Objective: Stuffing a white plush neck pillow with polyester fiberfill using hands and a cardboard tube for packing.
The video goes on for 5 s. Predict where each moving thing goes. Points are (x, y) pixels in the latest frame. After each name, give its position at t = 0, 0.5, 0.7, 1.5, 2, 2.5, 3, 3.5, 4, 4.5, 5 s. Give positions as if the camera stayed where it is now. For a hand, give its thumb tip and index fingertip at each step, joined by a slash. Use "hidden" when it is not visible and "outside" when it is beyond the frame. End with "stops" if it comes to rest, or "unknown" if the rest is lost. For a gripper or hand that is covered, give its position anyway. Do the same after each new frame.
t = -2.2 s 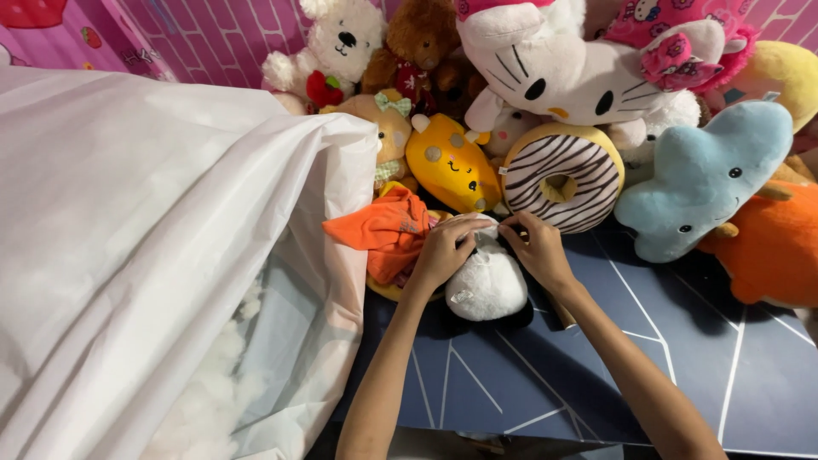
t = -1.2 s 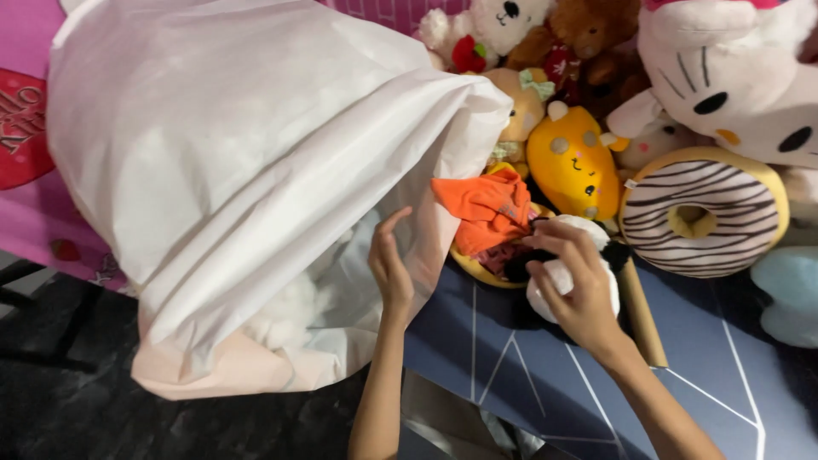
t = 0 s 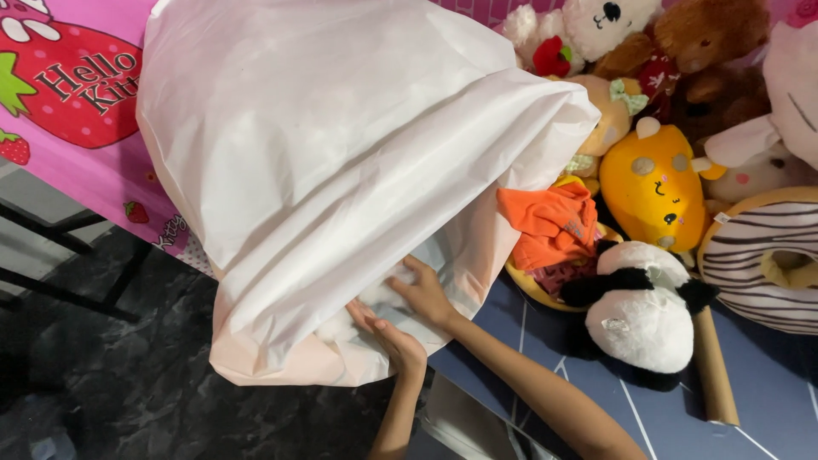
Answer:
black and white panda plush: (639, 314) (639, 314) (639, 314) (639, 314) (639, 314) (646, 333) (642, 333) (639, 329) (640, 328) (635, 329) (644, 329)
clump of white fiberfill: (386, 289) (442, 254) (455, 246) (648, 288) outside (708, 295) (711, 297) hidden hidden hidden hidden
left hand: (375, 321)/(346, 298) (383, 306)/(349, 295) (406, 308)/(358, 293) (651, 278)/(629, 286) (752, 295)/(737, 287) (668, 300)/(692, 299) (690, 300)/(709, 295) (666, 299)/(707, 267) (718, 302)/(714, 302) (668, 300)/(702, 272) (685, 294)/(731, 281)
right hand: (393, 284)/(386, 263) (465, 263)/(462, 251) (483, 261)/(473, 248) (618, 317)/(646, 283) outside (718, 320)/(733, 290) (736, 328)/(737, 288) (719, 325)/(723, 311) (712, 314)/(719, 297) (710, 321)/(722, 308) (804, 372)/(795, 347)

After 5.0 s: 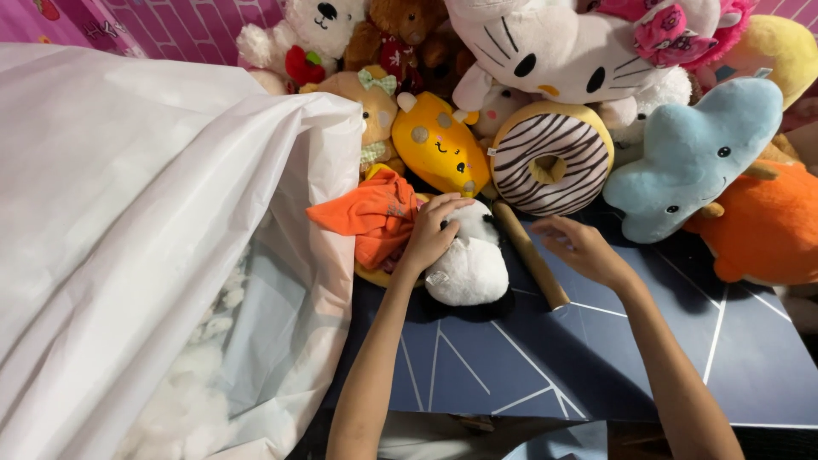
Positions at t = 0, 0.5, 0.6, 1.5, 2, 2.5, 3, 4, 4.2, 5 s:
brown cardboard tube: (530, 257) (541, 248) (551, 232) (486, 202) (510, 186) (503, 190) (515, 186) (484, 185) (459, 191) (479, 184)
left hand: (456, 225)/(477, 199) (464, 230)/(475, 196) (460, 231)/(472, 194) (448, 213)/(466, 198) (449, 214)/(463, 194) (452, 216)/(465, 197) (461, 223)/(466, 196) (439, 213)/(451, 194) (433, 211)/(446, 192) (450, 216)/(467, 201)
right hand: (545, 242)/(535, 226) (554, 275)/(564, 252) (565, 252)/(579, 222) (497, 182)/(504, 210) (574, 156)/(576, 186) (529, 165)/(534, 194) (519, 164)/(525, 195) (526, 180)/(524, 205) (494, 190)/(495, 212) (494, 172)/(502, 196)

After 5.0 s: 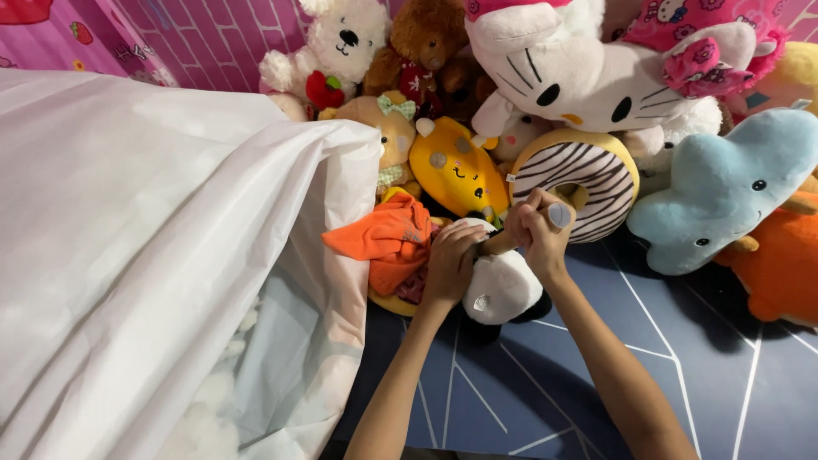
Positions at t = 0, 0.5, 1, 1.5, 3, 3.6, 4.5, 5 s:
brown cardboard tube: (516, 235) (520, 228) (528, 233) (502, 237) (515, 232) (531, 236) (559, 252) (562, 274)
left hand: (472, 245)/(490, 230) (476, 248)/(493, 232) (468, 249)/(491, 232) (463, 247)/(487, 227) (459, 237)/(476, 208) (480, 243)/(487, 209) (504, 271)/(494, 216) (507, 287)/(492, 220)
right hand: (521, 205)/(528, 229) (509, 201)/(521, 224) (525, 202)/(538, 225) (492, 211)/(509, 231) (537, 208)/(538, 223) (537, 211)/(543, 232) (582, 228)/(585, 251) (565, 287)/(559, 276)

